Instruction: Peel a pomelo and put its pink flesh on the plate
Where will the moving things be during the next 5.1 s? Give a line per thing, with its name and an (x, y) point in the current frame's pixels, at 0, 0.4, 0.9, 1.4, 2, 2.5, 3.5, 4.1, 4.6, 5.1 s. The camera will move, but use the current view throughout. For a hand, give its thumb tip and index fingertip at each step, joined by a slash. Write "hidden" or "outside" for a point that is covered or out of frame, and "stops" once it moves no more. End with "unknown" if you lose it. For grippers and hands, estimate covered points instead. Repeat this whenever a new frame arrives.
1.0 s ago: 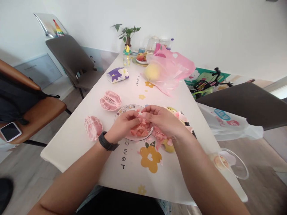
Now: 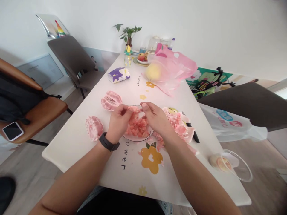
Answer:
pink pomelo segment: (134, 110) (134, 112) (134, 111) (135, 114) (131, 110) (130, 110) (135, 113) (135, 115) (139, 116) (138, 119)
right hand: (141, 105)/(138, 106) (137, 112)/(137, 116) (144, 111)/(139, 111) (137, 118)/(140, 119) (144, 116)/(141, 115) (140, 118)/(142, 127) (138, 127)/(142, 133) (148, 131)/(148, 136) (158, 131)/(159, 136) (142, 128)/(142, 124)

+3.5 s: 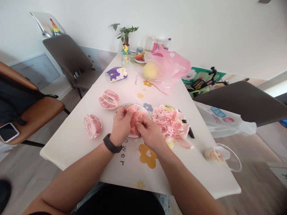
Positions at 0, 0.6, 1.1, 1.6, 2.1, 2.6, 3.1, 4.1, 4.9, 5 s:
pink pomelo segment: (133, 110) (133, 112) (137, 112) (136, 116) (169, 126) (193, 133) (194, 132) (148, 118) (135, 113) (134, 112)
right hand: (136, 124)/(140, 129) (145, 128)/(145, 132) (155, 127)/(156, 133) (140, 124)/(140, 121) (169, 128)/(168, 122) (201, 132)/(197, 126) (203, 130)/(199, 124) (150, 122)/(148, 114) (140, 114)/(138, 110) (140, 114)/(137, 110)

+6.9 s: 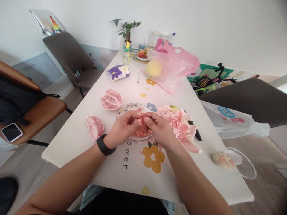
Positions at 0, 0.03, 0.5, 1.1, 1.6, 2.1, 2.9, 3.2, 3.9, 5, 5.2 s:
pink pomelo segment: (140, 119) (140, 119) (133, 112) (137, 117) (138, 119) (140, 122) (142, 128) (141, 128) (141, 127) (135, 117) (134, 117)
left hand: (143, 122)/(140, 119) (143, 122)/(140, 119) (134, 111)/(133, 110) (138, 121)/(138, 111) (137, 123)/(141, 113) (138, 124)/(143, 116) (140, 133)/(147, 129) (143, 133)/(147, 130) (140, 131)/(145, 128) (137, 119)/(134, 123) (137, 118)/(135, 122)
right hand: (144, 117)/(140, 118) (144, 116)/(140, 118) (149, 111)/(145, 110) (143, 120)/(139, 114) (142, 121)/(138, 116) (143, 123)/(139, 122) (144, 130)/(148, 134) (145, 131)/(150, 134) (145, 127)/(148, 132) (162, 123)/(163, 125) (163, 132)/(165, 140)

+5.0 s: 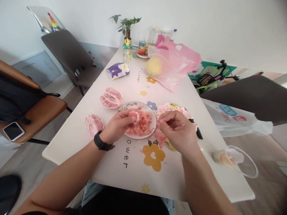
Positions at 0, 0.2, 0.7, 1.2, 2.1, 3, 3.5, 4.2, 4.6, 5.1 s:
pink pomelo segment: (134, 116) (134, 115) (137, 118) (137, 119) (139, 123) (137, 118) (141, 120) (141, 119) (143, 121) (146, 121)
left hand: (137, 117)/(133, 121) (137, 117)/(135, 120) (140, 120)/(138, 123) (140, 119)/(136, 124) (144, 124)/(140, 128) (137, 117)/(140, 112) (142, 120)/(140, 115) (142, 120)/(136, 116) (140, 120)/(136, 118) (142, 125)/(139, 122)
right hand: (162, 122)/(164, 123) (163, 130)/(165, 138) (149, 126)/(147, 117) (142, 128)/(142, 134) (145, 127)/(146, 132) (170, 134)/(171, 139) (142, 124)/(142, 115) (143, 120)/(143, 114) (144, 123)/(147, 111) (144, 126)/(144, 124)

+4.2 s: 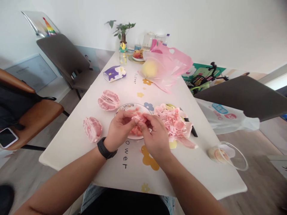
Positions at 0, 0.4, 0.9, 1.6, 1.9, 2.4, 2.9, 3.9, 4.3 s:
pink pomelo segment: (138, 119) (141, 121) (143, 122) (150, 120) (145, 122) (145, 121) (145, 123) (141, 122) (142, 122)
left hand: (139, 120)/(134, 117) (138, 121)/(134, 119) (140, 125)/(137, 122) (132, 115)/(135, 119) (144, 126)/(144, 123) (143, 124)/(143, 124) (142, 123)/(144, 126) (144, 122)/(140, 123) (144, 122)/(140, 123)
right hand: (140, 120)/(141, 114) (141, 123)/(144, 111) (141, 126)/(142, 124) (149, 123)/(146, 114) (144, 125)/(141, 114) (150, 122)/(146, 115) (148, 123)/(145, 117) (145, 123)/(144, 118) (145, 123)/(142, 121)

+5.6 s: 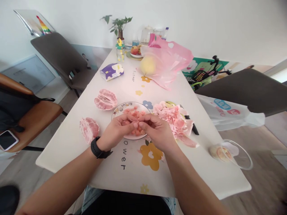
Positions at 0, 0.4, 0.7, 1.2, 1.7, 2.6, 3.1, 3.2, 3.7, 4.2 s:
pink pomelo segment: (136, 124) (137, 122) (137, 119) (136, 120) (138, 120) (130, 116) (128, 115) (127, 115) (135, 123) (137, 125)
left hand: (138, 124)/(137, 122) (139, 123)/(137, 121) (137, 119)/(135, 120) (137, 119)/(135, 121) (138, 122)/(135, 123) (129, 118)/(128, 118) (126, 113)/(125, 114) (126, 114)/(126, 114) (137, 124)/(137, 124) (136, 127)/(136, 127)
right hand: (139, 122)/(138, 121) (140, 121)/(141, 126) (142, 119)/(142, 118) (138, 122)/(135, 119) (139, 121)/(137, 123) (143, 127)/(139, 126) (141, 125)/(137, 121) (140, 125)/(136, 119) (140, 123)/(135, 123) (140, 125)/(139, 130)

